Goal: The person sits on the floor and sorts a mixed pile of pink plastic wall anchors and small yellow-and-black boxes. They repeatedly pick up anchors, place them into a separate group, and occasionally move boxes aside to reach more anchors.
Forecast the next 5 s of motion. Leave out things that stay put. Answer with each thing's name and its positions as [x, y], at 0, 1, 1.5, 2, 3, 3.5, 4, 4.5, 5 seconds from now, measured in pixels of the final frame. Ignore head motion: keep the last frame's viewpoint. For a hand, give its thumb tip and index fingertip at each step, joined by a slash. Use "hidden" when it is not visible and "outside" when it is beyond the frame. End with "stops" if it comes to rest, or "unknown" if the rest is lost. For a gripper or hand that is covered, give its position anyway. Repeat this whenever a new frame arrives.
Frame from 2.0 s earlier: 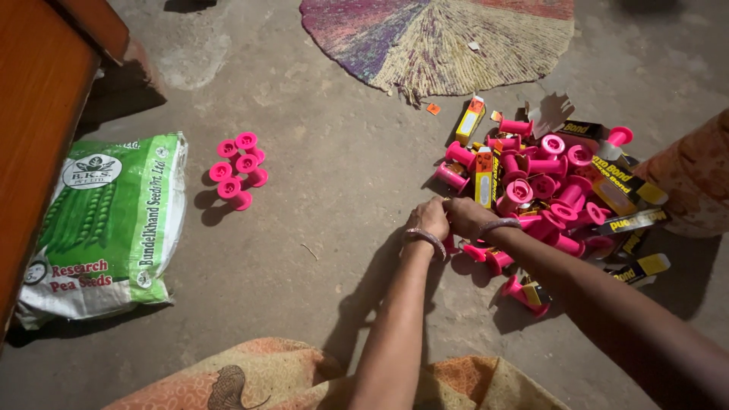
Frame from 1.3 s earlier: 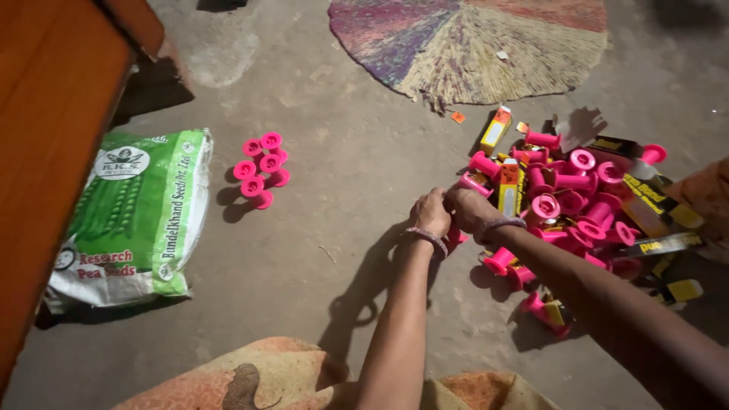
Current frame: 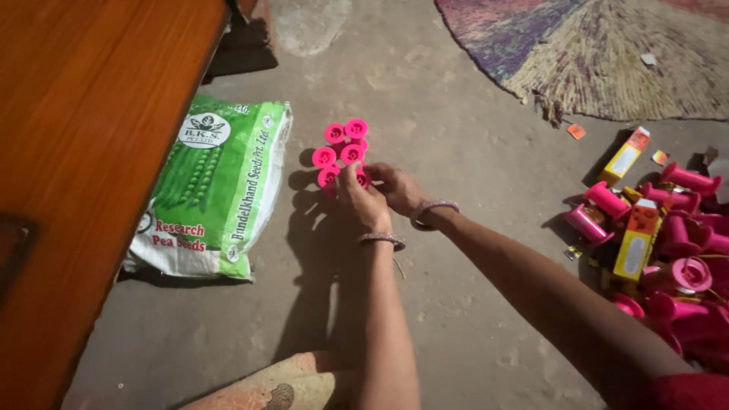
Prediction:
pink plastic spool-shaped anchor: [604, 324] [604, 324] [604, 324] [604, 324] [609, 313] [587, 278] [564, 243] [562, 239] [552, 237]
left hand: [370, 184]/[358, 165] [430, 186]/[409, 158] [541, 227]/[535, 214] [571, 248]/[568, 232] [580, 283]/[564, 271] [569, 264]/[564, 252] [565, 252]/[552, 232] [554, 242]/[549, 228] [545, 238]/[537, 224]
right hand: [367, 193]/[360, 169] [434, 196]/[431, 165] [535, 240]/[532, 219] [582, 274]/[582, 256] [596, 271]/[584, 255] [587, 266]/[575, 249] [565, 246]/[566, 236] [569, 254]/[566, 224] [573, 250]/[564, 221]

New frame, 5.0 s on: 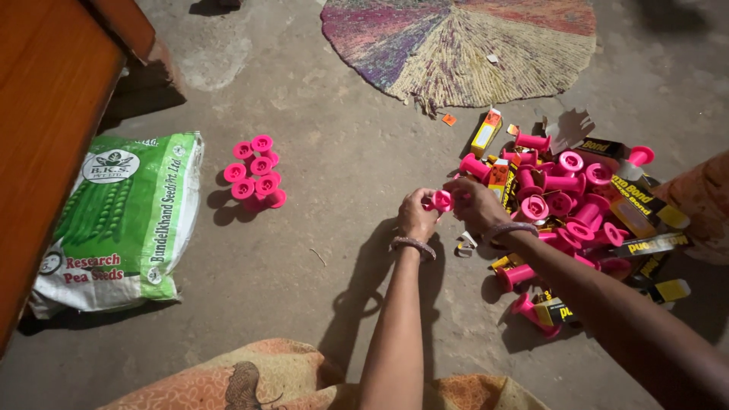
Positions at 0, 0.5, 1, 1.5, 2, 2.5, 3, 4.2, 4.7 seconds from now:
pink plastic spool-shaped anchor: [439, 202] [433, 206] [401, 193] [321, 188] [279, 207] [251, 208] [239, 208] stops
pink plastic spool-shaped anchor: [460, 188] [460, 188] [460, 188] [460, 188] [460, 188] [460, 188] [460, 188] [452, 188] [439, 190]
left hand: [440, 207]/[432, 196] [438, 214]/[429, 196] [408, 199]/[396, 188] [335, 195]/[319, 191] [275, 210]/[281, 202] [269, 214]/[231, 211] [324, 195]/[298, 181] [453, 200]/[435, 184] [442, 194]/[430, 186]
right hand: [457, 209]/[446, 188] [450, 219]/[440, 197] [420, 208]/[410, 183] [345, 203]/[329, 178] [302, 216]/[286, 201] [300, 223]/[283, 206] [340, 203]/[337, 185] [453, 200]/[455, 184] [439, 205]/[442, 191]

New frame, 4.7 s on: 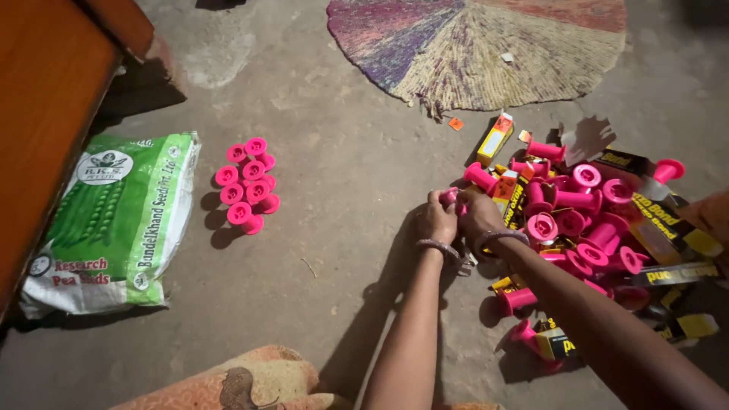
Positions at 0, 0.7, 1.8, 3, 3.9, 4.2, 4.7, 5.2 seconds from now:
pink plastic spool-shaped anchor: [452, 200] [391, 181] [313, 178] [292, 200] [272, 207] [269, 212] stops
left hand: [455, 202]/[443, 193] [400, 183]/[381, 173] [320, 183]/[313, 166] [306, 206]/[286, 191] [271, 213]/[262, 206] [309, 218]/[294, 216] [397, 206]/[386, 196] [461, 199]/[462, 190]
right hand: [451, 215]/[455, 201] [400, 197]/[406, 183] [332, 194]/[322, 167] [306, 211]/[306, 186] [307, 225]/[291, 199] [329, 213]/[317, 187] [399, 205]/[389, 193] [460, 204]/[458, 199]

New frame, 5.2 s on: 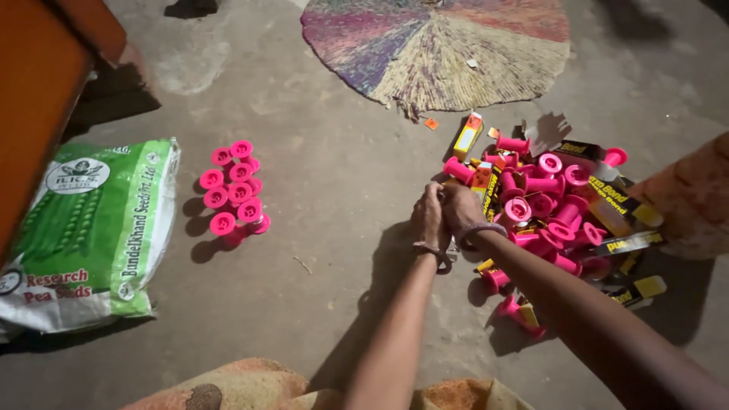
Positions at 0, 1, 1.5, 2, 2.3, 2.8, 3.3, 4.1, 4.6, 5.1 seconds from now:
pink plastic spool-shaped anchor: [459, 171] [467, 168] [453, 177] [393, 180] [351, 193] [302, 200] [278, 200] [255, 207] [251, 210] [252, 217]
left hand: [439, 192]/[440, 184] [455, 172]/[462, 161] [442, 180]/[446, 168] [389, 196]/[383, 183] [346, 200]/[348, 197] [302, 204]/[299, 203] [281, 211]/[276, 208] [259, 215]/[248, 209] [265, 219]/[250, 213] [338, 211]/[321, 200]
right hand: [438, 197]/[437, 194] [467, 175]/[468, 167] [461, 184]/[458, 165] [396, 195]/[388, 168] [358, 206]/[349, 184] [314, 210]/[305, 191] [290, 212]/[283, 192] [264, 217]/[260, 196] [265, 224]/[260, 194] [323, 213]/[314, 188]

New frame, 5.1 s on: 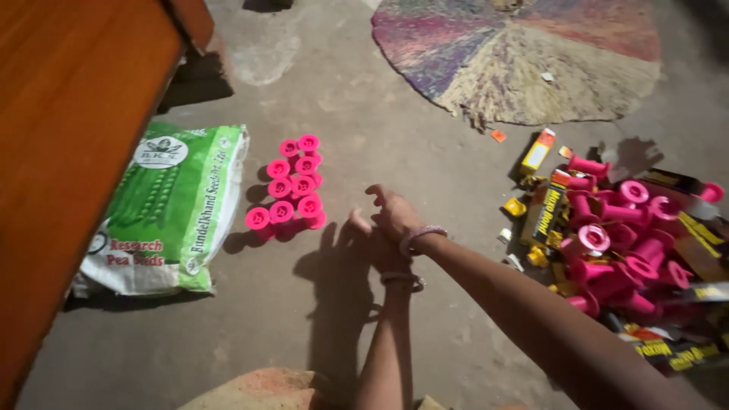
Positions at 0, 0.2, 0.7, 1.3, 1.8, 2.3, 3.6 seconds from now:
pink plastic spool-shaped anchor: hidden hidden hidden [579, 207] [539, 204] [501, 202] [499, 211]
left hand: [398, 218]/[381, 205] [438, 222]/[423, 207] [533, 249]/[525, 228] [560, 242]/[561, 225] [550, 219]/[540, 196] [504, 211]/[499, 197] [499, 222]/[495, 200]
right hand: [377, 217]/[371, 191] [422, 212]/[423, 193] [525, 245]/[522, 226] [566, 236]/[571, 227] [543, 205]/[545, 195] [496, 211]/[499, 189] [514, 210]/[512, 201]

